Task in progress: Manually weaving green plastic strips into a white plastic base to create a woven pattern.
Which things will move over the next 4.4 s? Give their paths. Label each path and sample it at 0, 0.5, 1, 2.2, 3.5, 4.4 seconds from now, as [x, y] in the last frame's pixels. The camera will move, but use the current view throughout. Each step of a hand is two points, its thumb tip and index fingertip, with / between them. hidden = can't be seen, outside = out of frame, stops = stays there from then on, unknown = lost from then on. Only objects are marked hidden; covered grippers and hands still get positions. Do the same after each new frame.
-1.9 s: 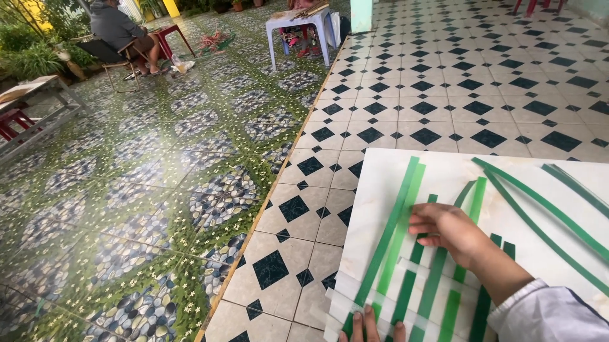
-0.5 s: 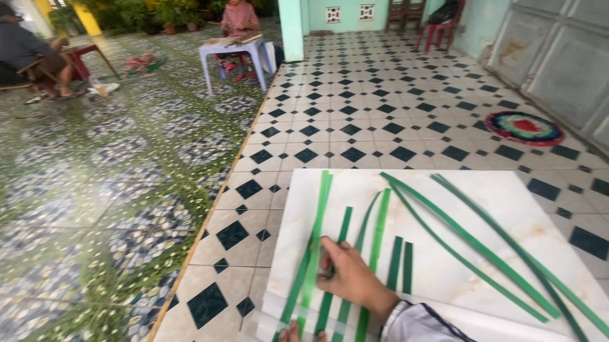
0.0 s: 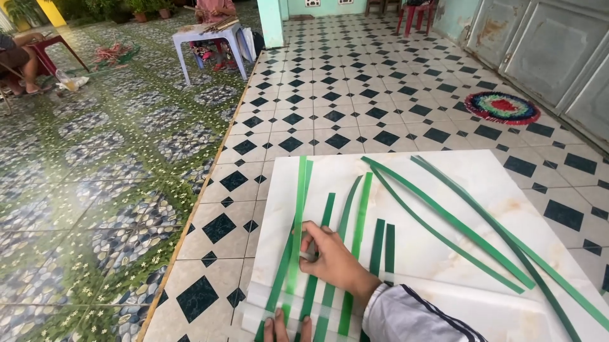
light green plastic strip: [296, 237] [293, 243] [293, 246] [285, 273] [277, 281] [276, 276]
translucent white plastic strip: [438, 290] [438, 290] [438, 290] [438, 290] [341, 278] [342, 270]

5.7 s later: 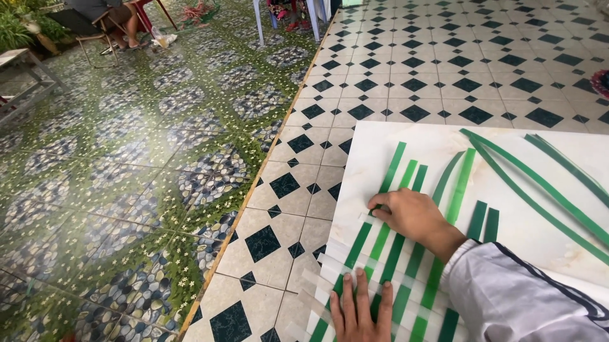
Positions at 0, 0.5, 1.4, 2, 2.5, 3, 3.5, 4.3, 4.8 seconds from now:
translucent white plastic strip: [438, 239] [445, 245] [452, 245] [445, 242] [442, 237] [489, 260] [462, 257] [467, 290] [470, 295]
left hand: [383, 293]/[386, 282] [384, 293]/[386, 282] [389, 287]/[384, 281] [391, 287]/[384, 279] [387, 288]/[388, 278] [390, 295]/[395, 284] [392, 291]/[394, 286] [393, 296]/[398, 290] [388, 302]/[397, 290]
right hand: [374, 212]/[370, 209] [379, 213]/[369, 209] [369, 219]/[369, 215] [361, 218]/[367, 203] [451, 220]/[450, 206] [541, 313]/[543, 278] [514, 280]/[498, 270] [503, 319]/[491, 301] [510, 320]/[492, 296]

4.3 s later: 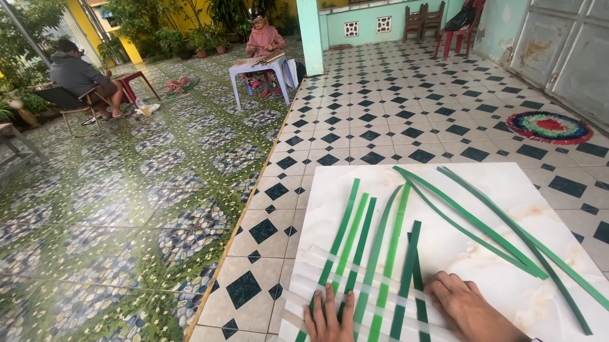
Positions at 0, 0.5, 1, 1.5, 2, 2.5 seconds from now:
left hand: [347, 300]/[350, 294] [343, 305]/[350, 294] outside/[351, 287] stops
right hand: [430, 306]/[424, 296] [435, 306]/[423, 290] outside/[426, 327] [417, 335]/[438, 308] outside/[419, 332] outside/[424, 323]

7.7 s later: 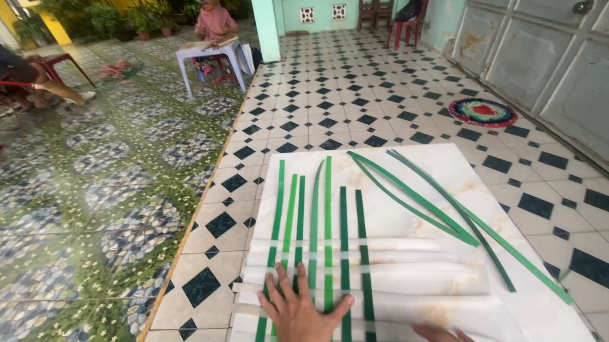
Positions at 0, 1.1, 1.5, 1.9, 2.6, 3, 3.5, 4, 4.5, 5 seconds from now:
green and white woven mat: [343, 290] [335, 301] [336, 300] [332, 296] stops
left hand: [352, 293]/[299, 264] [322, 281]/[299, 267] [310, 292]/[296, 273] [266, 270]/[278, 260] [267, 305]/[270, 279] [260, 294]/[265, 272] [291, 294]/[279, 266] [325, 310]/[295, 275] [328, 313]/[303, 279] [295, 303]/[288, 273]
right hand: [397, 335]/[401, 313] [341, 303]/[361, 265] [350, 299]/[363, 266] [358, 296]/[363, 267] [350, 297]/[361, 266] [398, 261]/[403, 230] [389, 287]/[397, 255] [337, 303]/[356, 264] [330, 311]/[353, 266] [354, 304]/[364, 246]

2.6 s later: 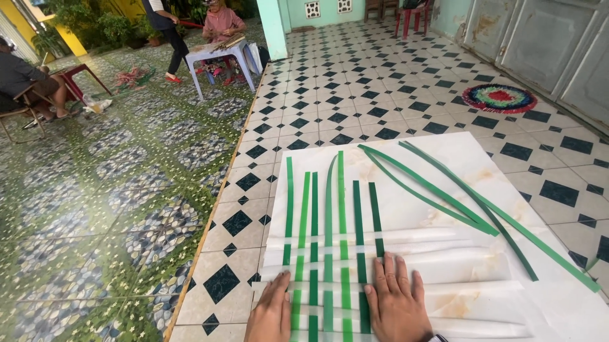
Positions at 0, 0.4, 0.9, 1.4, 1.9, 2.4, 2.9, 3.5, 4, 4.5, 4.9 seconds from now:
left hand: [285, 297]/[287, 272] [279, 287]/[283, 266] [309, 286]/[296, 260] [343, 301]/[312, 269] [346, 305]/[320, 272] [313, 295]/[305, 266] [319, 323]/[315, 275] [325, 324]/[327, 282] [333, 335]/[331, 281] [333, 338]/[333, 281] outside/[332, 275]
right hand: [366, 288]/[377, 258] [414, 251]/[418, 221] [406, 278]/[413, 247] [354, 295]/[372, 256] [347, 303]/[368, 258] [371, 295]/[379, 239] [393, 323]/[383, 271] [393, 331]/[380, 275] [383, 328]/[382, 266] [382, 323]/[376, 265] [373, 334]/[376, 265]

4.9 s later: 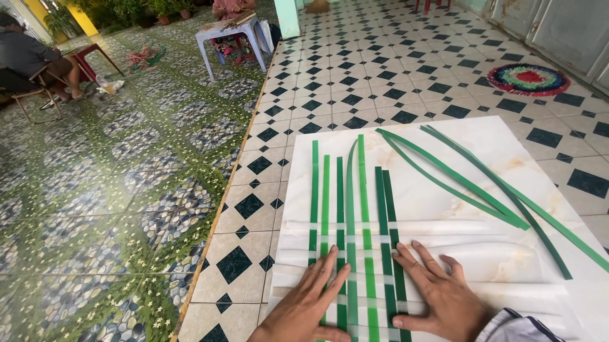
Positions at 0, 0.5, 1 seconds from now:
left hand: [351, 339]/[350, 263] [365, 330]/[363, 278] [360, 327]/[370, 287]
right hand: [390, 322]/[394, 253] [378, 292]/[393, 254] [363, 256]/[361, 231]

